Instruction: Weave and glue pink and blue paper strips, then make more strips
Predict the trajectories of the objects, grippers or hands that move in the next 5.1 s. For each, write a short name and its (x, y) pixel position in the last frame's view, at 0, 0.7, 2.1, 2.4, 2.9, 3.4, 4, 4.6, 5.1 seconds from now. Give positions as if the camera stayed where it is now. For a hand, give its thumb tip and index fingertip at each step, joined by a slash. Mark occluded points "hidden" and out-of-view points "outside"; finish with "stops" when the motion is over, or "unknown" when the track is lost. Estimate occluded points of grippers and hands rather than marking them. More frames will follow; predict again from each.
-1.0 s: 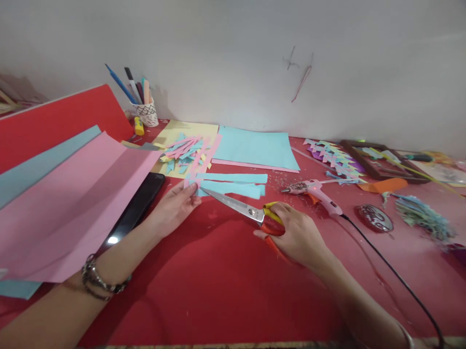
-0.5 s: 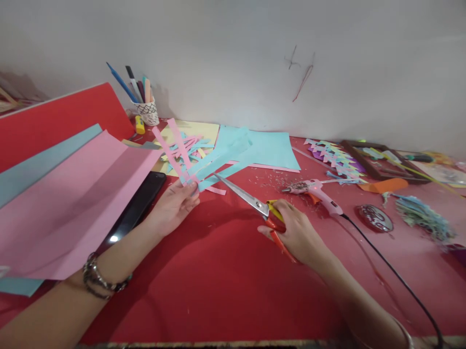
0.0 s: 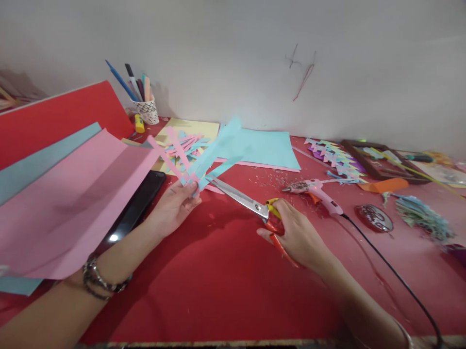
scissors with red and yellow handles: (261, 209) (258, 214) (257, 218) (256, 217) (256, 218) (257, 218) (262, 216) (280, 200) (280, 198)
woven pink and blue paper piece: (192, 179) (190, 181) (195, 185) (195, 186) (195, 186) (194, 186) (194, 184) (189, 175) (180, 155)
left hand: (202, 180)/(190, 193) (202, 184)/(192, 188) (209, 192)/(196, 204) (210, 194)/(198, 203) (210, 193)/(201, 199) (211, 193)/(201, 198) (208, 192)/(198, 198) (196, 182)/(193, 186) (186, 166)/(180, 169)
right hand: (257, 227)/(267, 214) (253, 232)/(265, 220) (249, 237)/(263, 226) (250, 234)/(266, 228) (251, 235)/(263, 227) (250, 235)/(268, 234) (254, 231)/(282, 232) (269, 211)/(295, 221) (270, 208)/(296, 219)

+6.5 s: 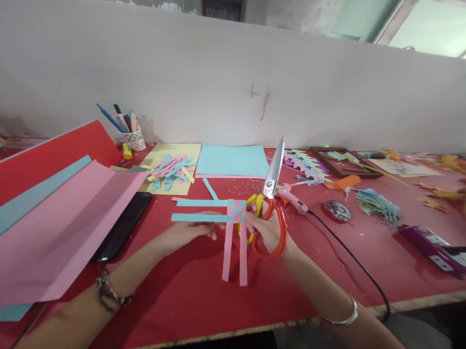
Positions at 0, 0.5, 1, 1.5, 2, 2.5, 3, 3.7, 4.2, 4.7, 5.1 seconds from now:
scissors with red and yellow handles: (269, 192) (254, 197) (250, 202) (239, 224) (238, 224) (237, 223) (236, 223) (234, 225) (233, 231) stops
woven pink and blue paper piece: (236, 210) (228, 219) (185, 181) (177, 178) (170, 174) (170, 174) (168, 173) (171, 176) stops
left hand: (220, 227)/(221, 230) (220, 222)/(213, 234) (174, 188)/(173, 202) unknown
right hand: (242, 214)/(254, 214) (232, 218)/(244, 221) (242, 222)/(253, 226) (230, 245)/(254, 232) (227, 244)/(253, 233) (227, 241)/(254, 234) (227, 239)/(255, 233) (226, 255)/(250, 236) (227, 257)/(249, 239) (226, 249)/(249, 240) (228, 247)/(250, 239)

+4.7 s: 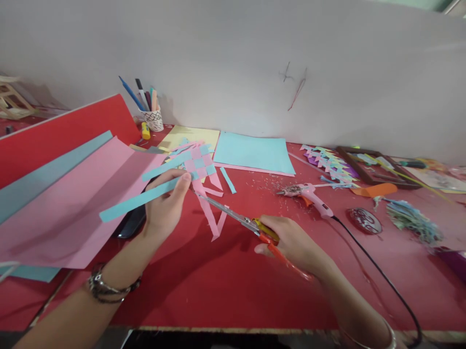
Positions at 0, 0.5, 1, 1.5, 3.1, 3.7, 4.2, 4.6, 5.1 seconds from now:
scissors with red and yellow handles: (253, 227) (253, 227) (254, 228) (275, 197) (267, 205) (260, 216) stops
woven pink and blue paper piece: (199, 163) (200, 163) (217, 181) (233, 198) (210, 170) (196, 159) (198, 163) stops
right hand: (246, 246)/(270, 240) (248, 244)/(271, 239) (248, 245)/(274, 241) (264, 215)/(272, 228) (260, 237)/(273, 230) (250, 236)/(276, 229) stops

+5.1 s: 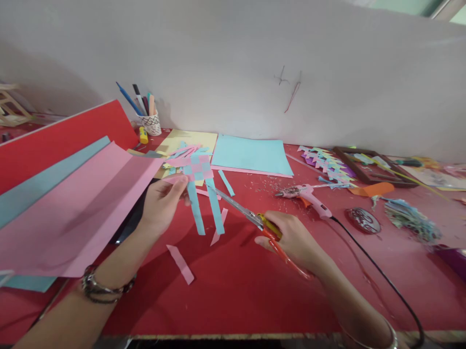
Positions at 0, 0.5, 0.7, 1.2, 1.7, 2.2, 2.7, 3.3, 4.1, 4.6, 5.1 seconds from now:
woven pink and blue paper piece: (197, 168) (198, 168) (198, 169) (198, 169) (194, 162) (192, 158) (202, 164) (207, 166) (207, 166) (206, 167) (194, 165)
left hand: (188, 178)/(188, 196) (188, 178)/(185, 198) (188, 177)/(187, 196) (190, 178)/(186, 195) (184, 172)/(186, 184) (178, 169)/(186, 174) (191, 174)/(197, 181) (194, 176)/(204, 180) (194, 173)/(205, 179) (194, 175)/(207, 178) (183, 169)/(182, 184)
right hand: (249, 235)/(276, 234) (251, 236)/(278, 234) (251, 235)/(278, 234) (252, 236)/(280, 235) (254, 235)/(275, 232) (252, 246)/(258, 218) (251, 244)/(266, 232) (252, 241)/(275, 235) (253, 240)/(279, 237) (255, 239)/(280, 237) (257, 227)/(279, 232)

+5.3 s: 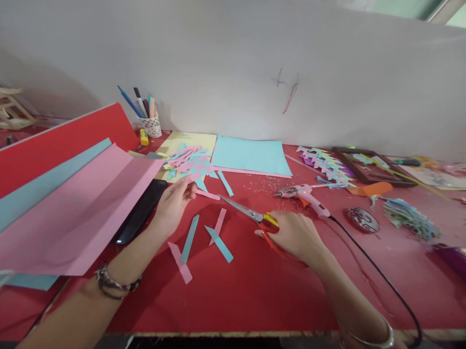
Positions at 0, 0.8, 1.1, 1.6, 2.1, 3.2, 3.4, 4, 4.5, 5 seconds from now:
woven pink and blue paper piece: (199, 169) (226, 184) (239, 198) (241, 196) (248, 222) stops
pink paper offcut: (181, 263) (181, 263) (181, 263) (181, 263) (181, 263) (189, 245) (192, 240) (207, 229) (216, 233) (213, 214)
blue paper offcut: (220, 244) (220, 244) (220, 244) (220, 244) (220, 244) (220, 244) (220, 244) (222, 246) (222, 240) (212, 221)
blue paper offcut: (190, 239) (190, 239) (190, 239) (190, 239) (190, 239) (180, 243) (185, 246) (202, 244) (207, 243) hidden
left hand: (191, 175)/(189, 190) (212, 195)/(216, 209) (222, 206)/(224, 222) (210, 193)/(225, 206) (177, 269)/(201, 223) (178, 240)/(180, 244) (172, 242)/(176, 247) (196, 236)/(201, 238) (205, 240)/(202, 245) (210, 222)/(205, 205)
right hand: (259, 230)/(273, 232) (267, 218)/(268, 223) (250, 209)/(245, 201) (254, 196)/(256, 207) (250, 211)/(253, 218) (253, 216)/(257, 224) stops

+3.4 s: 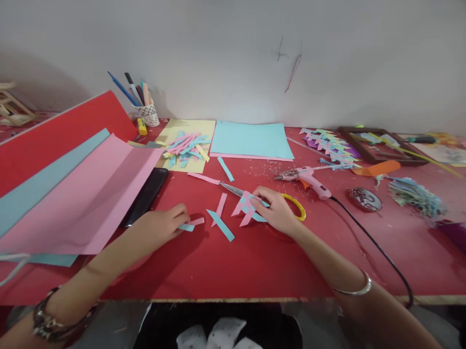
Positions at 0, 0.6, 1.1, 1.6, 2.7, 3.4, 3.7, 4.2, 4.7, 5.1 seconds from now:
woven pink and blue paper piece: (248, 205) (248, 205) (248, 206) (248, 207) (245, 219) (245, 211) stops
pink paper offcut: (204, 178) (204, 178) (204, 178) (204, 178) (208, 180) (208, 182) (206, 177) (220, 169) (202, 152) (186, 138)
blue paper offcut: (226, 170) (226, 170) (226, 170) (226, 170) (226, 170) (226, 170) (226, 170) (226, 170) (203, 152) (184, 138)
pink paper offcut: (194, 223) (208, 212) (216, 216) (213, 199) hidden hidden hidden hidden hidden hidden
blue paper offcut: (221, 226) (222, 227) (222, 222) (213, 205) hidden hidden hidden hidden hidden hidden
blue paper offcut: (186, 228) (203, 225) (207, 224) hidden hidden hidden hidden hidden hidden hidden
left hand: (175, 225)/(180, 229) (198, 219)/(203, 221) (206, 223)/(204, 227) (211, 206)/(206, 190) (196, 180)/(197, 174) (201, 181)/(199, 179) (193, 183)/(199, 181) (216, 179)/(214, 171) unknown
right hand: (251, 199)/(256, 207) (251, 199)/(256, 206) (251, 200)/(256, 207) (251, 200)/(256, 207) (248, 211)/(254, 219) (249, 204)/(257, 213) stops

